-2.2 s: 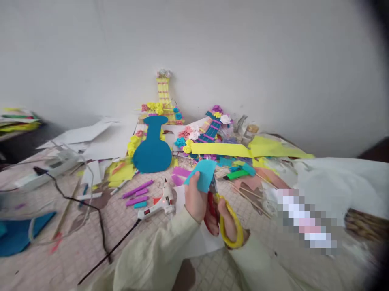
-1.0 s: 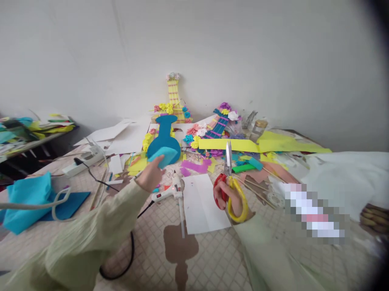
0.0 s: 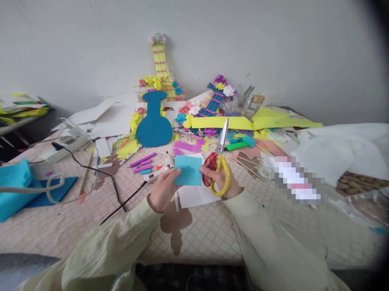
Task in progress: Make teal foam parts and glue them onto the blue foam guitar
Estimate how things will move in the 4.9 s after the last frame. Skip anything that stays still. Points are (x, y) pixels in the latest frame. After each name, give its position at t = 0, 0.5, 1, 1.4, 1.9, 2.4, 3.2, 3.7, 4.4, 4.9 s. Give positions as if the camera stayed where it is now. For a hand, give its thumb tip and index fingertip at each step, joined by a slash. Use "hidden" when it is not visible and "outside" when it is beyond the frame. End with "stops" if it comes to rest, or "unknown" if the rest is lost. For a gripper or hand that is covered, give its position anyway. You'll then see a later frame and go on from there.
teal foam square: (188, 171) (194, 171) (196, 181) stops
scissors with red and yellow handles: (219, 158) (220, 156) (242, 164) (249, 177) (254, 180) stops
small white foam piece: hidden hidden (215, 169) (215, 169) (214, 168) (192, 174) (195, 178) (195, 177) (208, 155) (209, 150)
white hot glue gun: (164, 168) (164, 168) (164, 168) (164, 168) (164, 168) (164, 168) (164, 168) (164, 168) (164, 168) (129, 151)
left hand: (182, 169)/(185, 171) (197, 169)/(196, 169) (192, 178)/(191, 176) (192, 205)/(197, 192) (196, 194)/(199, 184) (191, 193)/(195, 189) (190, 192)/(196, 188) (190, 192)/(197, 186) (166, 175)/(162, 168) (127, 160)/(140, 166)
right hand: (200, 168)/(209, 168) (204, 167)/(212, 165) (234, 166)/(238, 163) (251, 180)/(251, 176) (218, 170)/(215, 168) (198, 178)/(193, 175) (201, 183)/(198, 178) (201, 179)/(198, 178) (212, 158)/(211, 158) (211, 153)/(209, 155)

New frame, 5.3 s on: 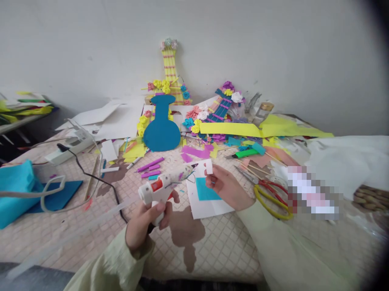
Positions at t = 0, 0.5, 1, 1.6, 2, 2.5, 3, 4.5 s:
small white foam piece: (209, 168) (190, 191) (172, 195) (107, 244) (203, 178) (191, 167) (178, 161) (184, 163)
white hot glue gun: (164, 185) (166, 192) (185, 207) (321, 283) outside (261, 186) (234, 175) (239, 169)
left hand: (164, 202)/(175, 201) (176, 206)/(181, 211) (192, 222)/(185, 190) (117, 269)/(134, 245) (198, 189)/(198, 172) (194, 169)/(192, 164) (181, 163)/(179, 159) (184, 165)/(186, 158)
right hand: (213, 168)/(208, 170) (194, 189)/(191, 190) (170, 266)/(176, 212) outside/(283, 269) outside (243, 188)/(235, 184) (220, 177)/(213, 178) (233, 178)/(229, 184)

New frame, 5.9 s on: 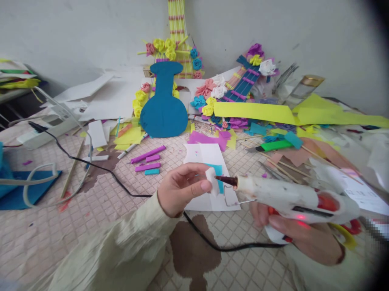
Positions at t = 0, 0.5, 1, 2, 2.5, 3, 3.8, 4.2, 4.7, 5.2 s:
small white foam piece: (212, 181) (215, 183) (214, 182) (206, 173) (202, 169) (200, 166) (207, 166) (209, 169) stops
white hot glue gun: hidden hidden (289, 200) hidden hidden (310, 178) (321, 168) (321, 169) (317, 168) (315, 168)
left hand: (213, 186)/(210, 171) (215, 188)/(212, 174) (215, 187)/(212, 173) (205, 175)/(203, 165) (201, 172)/(199, 161) (199, 166)/(196, 155) (212, 171)/(207, 167) (211, 173)/(208, 169) stops

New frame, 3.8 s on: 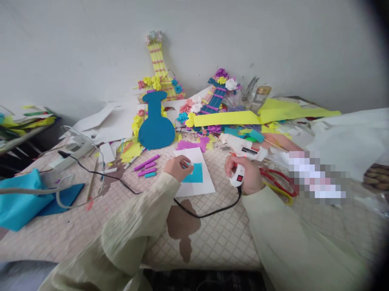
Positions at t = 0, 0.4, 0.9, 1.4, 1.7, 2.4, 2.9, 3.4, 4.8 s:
small white foam piece: (189, 164) (192, 167) (192, 169) (194, 168) (193, 168) (195, 171) stops
left hand: (192, 167)/(190, 165) (193, 169)/(191, 167) (194, 170)/(192, 168) (195, 170)/(193, 168) (196, 170)/(193, 168) (194, 169)/(193, 165) (194, 176)/(193, 167) (194, 176)/(194, 167) (194, 172)/(194, 173)

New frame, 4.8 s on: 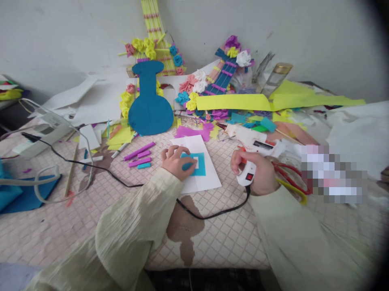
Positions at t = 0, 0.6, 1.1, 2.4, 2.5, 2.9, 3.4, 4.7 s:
teal foam square: (194, 165) (194, 165) (194, 165) (198, 152) (200, 149) (205, 160) (196, 164) (199, 170)
small white foam piece: (196, 162) (196, 163) (196, 162) (206, 151) (208, 147) (207, 156) (200, 161) (202, 164)
white hot glue gun: (255, 145) (254, 145) (254, 144) (235, 132) (233, 131) (234, 139) (230, 149) (226, 152)
left hand: (195, 164)/(195, 164) (195, 163)/(195, 164) (194, 164)/(195, 162) (196, 143)/(190, 132) (196, 139)/(191, 130) (202, 153)/(195, 143) (202, 161)/(190, 147) (207, 170)/(197, 152)
right hand: (241, 153)/(240, 164) (240, 153)/(240, 164) (241, 152)/(240, 163) (218, 138)/(219, 139) (216, 138)/(219, 138) (213, 152)/(219, 146) (212, 157)/(216, 154) (207, 163)/(213, 158)

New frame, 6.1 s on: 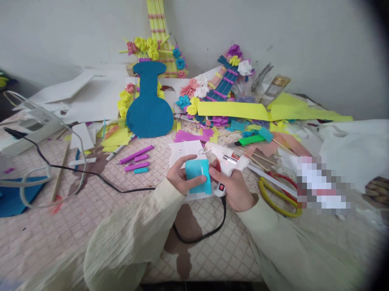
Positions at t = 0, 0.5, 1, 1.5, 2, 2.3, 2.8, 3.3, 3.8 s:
teal foam square: (198, 176) (198, 177) (198, 177) (196, 174) (199, 173) (199, 174) (182, 157) stops
small white foam piece: (202, 171) (203, 172) (202, 172) (203, 171) (203, 172) (202, 172) (183, 155) (188, 158) (189, 159)
white hot glue gun: (227, 162) (227, 162) (228, 162) (228, 163) (228, 164) (229, 163) (244, 169) (234, 173) (234, 172)
left hand: (208, 177)/(196, 158) (208, 177)/(196, 159) (207, 178)/(198, 160) (204, 171)/(195, 159) (203, 171)/(195, 158) (205, 172)/(195, 159) (185, 155)/(182, 150) (189, 158)/(186, 153) (190, 160)/(188, 155)
right hand: (210, 169)/(213, 166) (209, 171)/(213, 167) (211, 170)/(214, 167) (210, 169)/(213, 168) (208, 173)/(213, 167) (212, 168)/(215, 168) (230, 176)/(226, 183) (219, 182)/(217, 195) (219, 182)/(221, 198)

